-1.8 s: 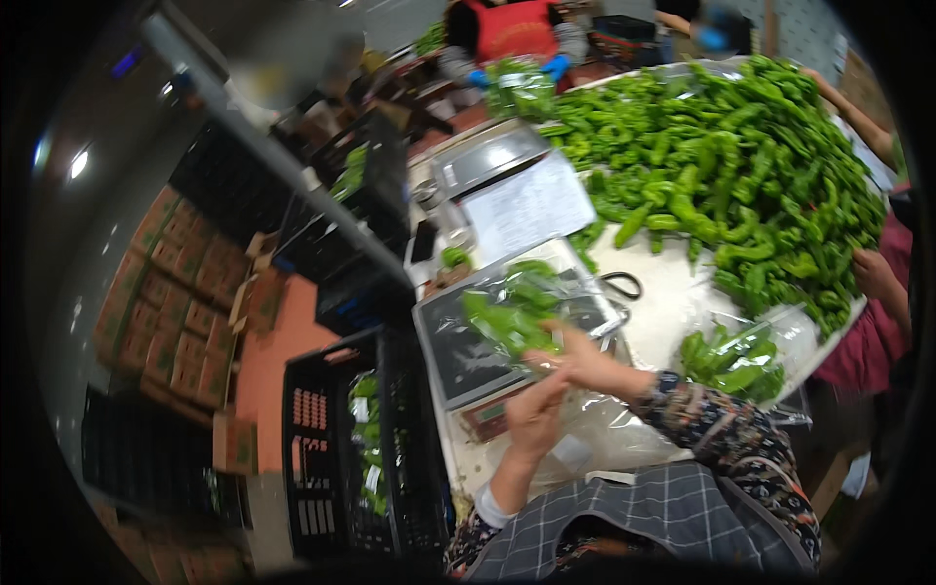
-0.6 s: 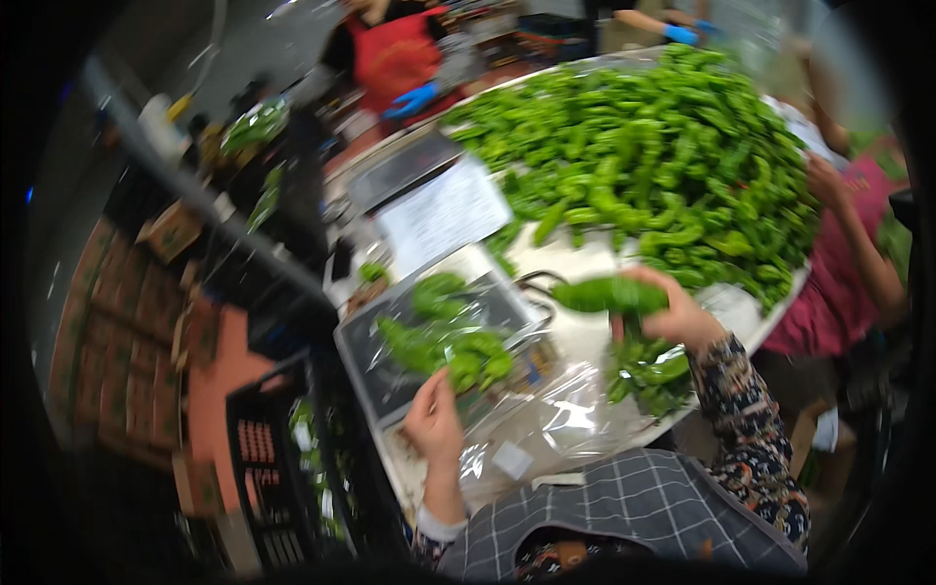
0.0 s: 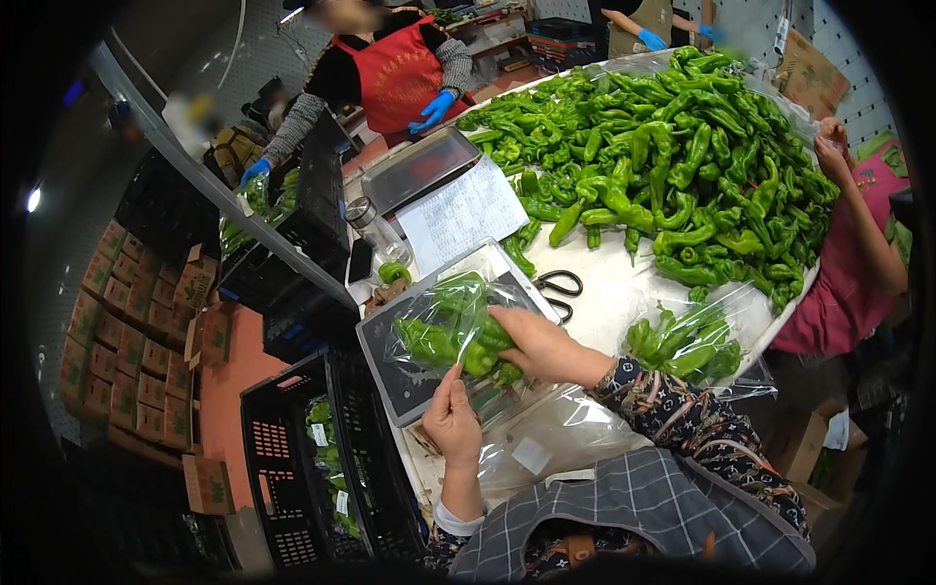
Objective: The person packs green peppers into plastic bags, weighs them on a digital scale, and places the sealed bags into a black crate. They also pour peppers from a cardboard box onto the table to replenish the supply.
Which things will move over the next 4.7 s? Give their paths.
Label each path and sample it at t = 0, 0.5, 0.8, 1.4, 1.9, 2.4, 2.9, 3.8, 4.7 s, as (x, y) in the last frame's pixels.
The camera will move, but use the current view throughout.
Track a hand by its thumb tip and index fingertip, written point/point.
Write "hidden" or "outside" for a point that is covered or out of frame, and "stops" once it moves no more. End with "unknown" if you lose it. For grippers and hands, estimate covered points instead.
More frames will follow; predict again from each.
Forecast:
clear plastic bag of green peppers: (455, 331) (452, 327) (460, 334) (466, 330) (462, 330) (457, 327) (463, 340) (407, 349) (405, 337)
thick green pepper: (488, 341) (481, 307) (490, 315) hidden hidden hidden hidden hidden hidden
long light green pepper: (687, 272) (687, 272) (684, 271) (658, 269) (477, 350) hidden hidden hidden hidden
curved green pepper: (683, 238) (683, 238) (683, 238) (683, 238) (683, 238) (683, 238) (683, 238) (652, 249) (428, 418)
left hand: (453, 379)/(450, 364) (442, 386)/(441, 370) (446, 391)/(445, 376) (463, 381)/(463, 366) (451, 374)/(445, 356) (448, 385)/(448, 370) (373, 360)/(389, 352) (407, 400)/(404, 384) (416, 377)/(411, 358)
right hand: (500, 353)/(486, 309) (502, 340)/(488, 305) (680, 278)/(682, 274) (693, 294)/(683, 291) (504, 341)/(494, 350) (513, 326)/(523, 314) (553, 327)/(554, 320) (635, 273)/(628, 251) (471, 403)/(444, 393)

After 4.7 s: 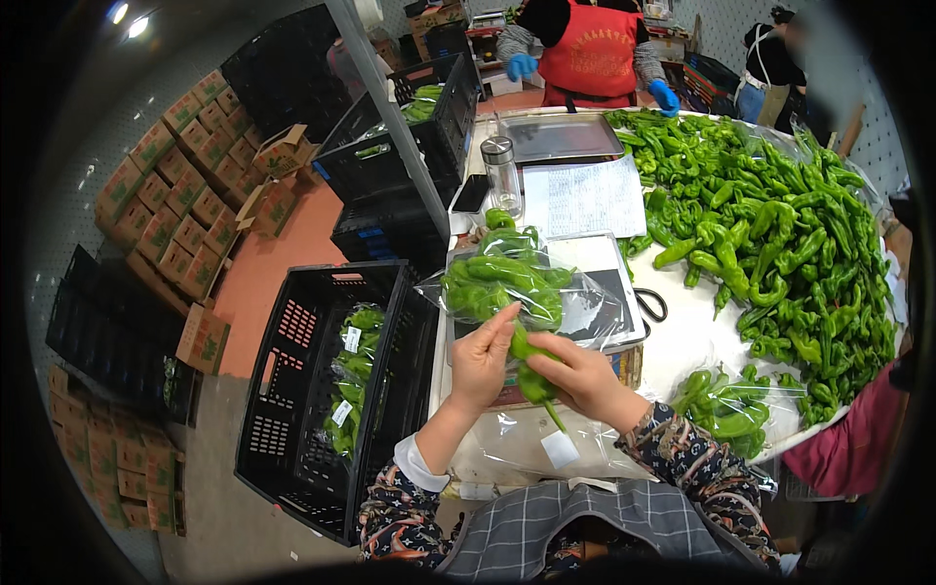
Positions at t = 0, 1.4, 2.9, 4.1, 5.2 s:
clear plastic bag of green peppers: (502, 284) (501, 303) (505, 302) (562, 283) (559, 291)
left hand: (511, 325)/(513, 305) (577, 453)/(589, 441) (471, 368)/(472, 344) (499, 363)/(501, 326) (479, 365)/(470, 325)
right hand: (547, 373)/(532, 352) (635, 332)/(638, 310) (635, 306)/(633, 306) (620, 341)/(626, 321) (684, 344)/(687, 314)

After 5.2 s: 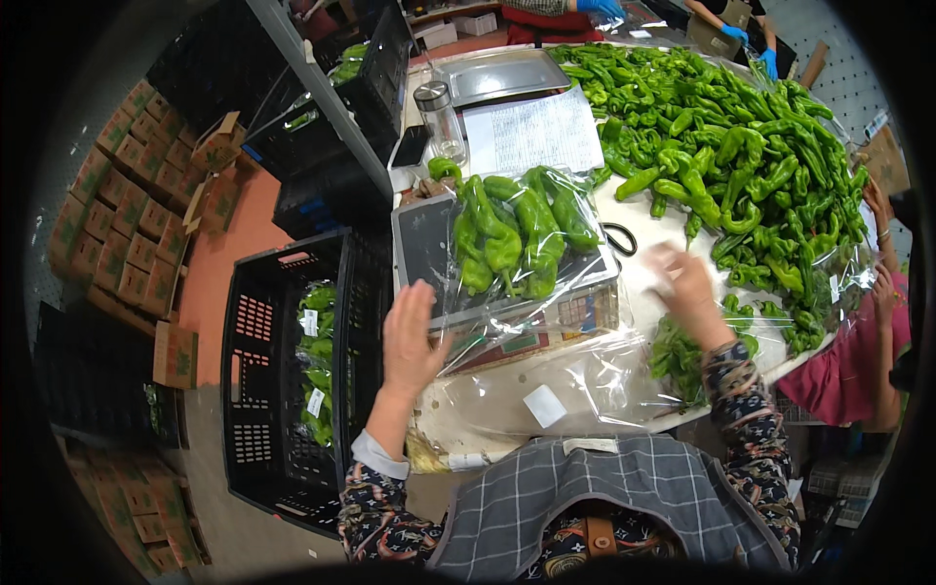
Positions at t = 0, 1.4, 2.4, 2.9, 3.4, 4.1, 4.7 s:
clear plastic bag of green peppers: (519, 237) (291, 357) (329, 406) (342, 370) (320, 316) (334, 430) (334, 430)
clear plastic bag of green peppers: (698, 351) (698, 351) (698, 351) (698, 351) (698, 351) (723, 360) (724, 274)
left hand: (445, 329)/(427, 288) (300, 384)/(280, 354) (365, 424)/(332, 420) (362, 394)/(326, 389) (310, 336)/(292, 319) (466, 365)/(457, 340) (516, 432)/(501, 412)
right hand: (662, 280)/(663, 248) (561, 249)/(547, 239) (588, 295)/(584, 297) (603, 308)/(598, 308) (799, 422)/(794, 412) (755, 338)/(750, 337) (709, 133)/(694, 132)

